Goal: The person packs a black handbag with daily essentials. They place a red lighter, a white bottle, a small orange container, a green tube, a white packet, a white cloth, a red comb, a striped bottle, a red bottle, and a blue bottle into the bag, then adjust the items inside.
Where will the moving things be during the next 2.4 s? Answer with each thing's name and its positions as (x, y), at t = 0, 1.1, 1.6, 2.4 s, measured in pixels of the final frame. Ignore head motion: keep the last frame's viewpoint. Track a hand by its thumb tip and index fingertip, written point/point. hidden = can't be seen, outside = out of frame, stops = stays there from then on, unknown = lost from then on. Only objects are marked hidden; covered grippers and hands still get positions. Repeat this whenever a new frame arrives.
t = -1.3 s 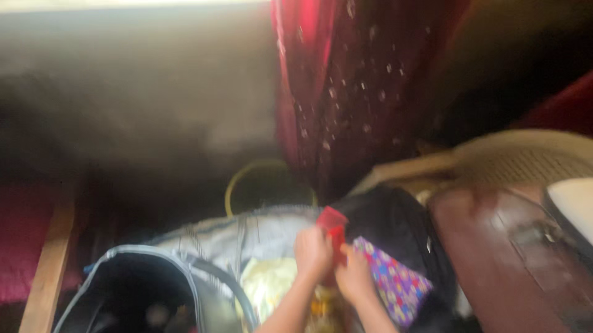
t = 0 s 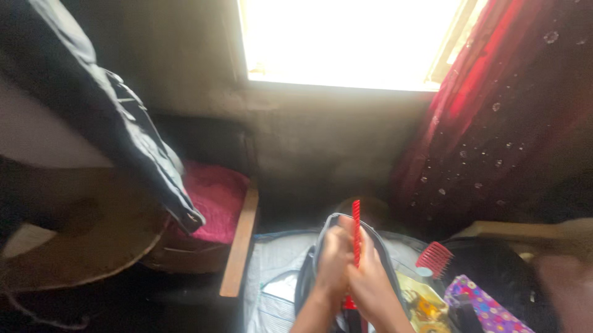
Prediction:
red wide-tooth comb: (355, 254) (356, 274) (356, 282) (355, 295)
left hand: (344, 224)/(353, 230) (359, 318)/(346, 313) (350, 241)/(334, 256) (351, 274)/(339, 270)
right hand: (349, 259)/(360, 224) (339, 277)/(369, 253) (337, 271)/(327, 277) (362, 262)/(371, 257)

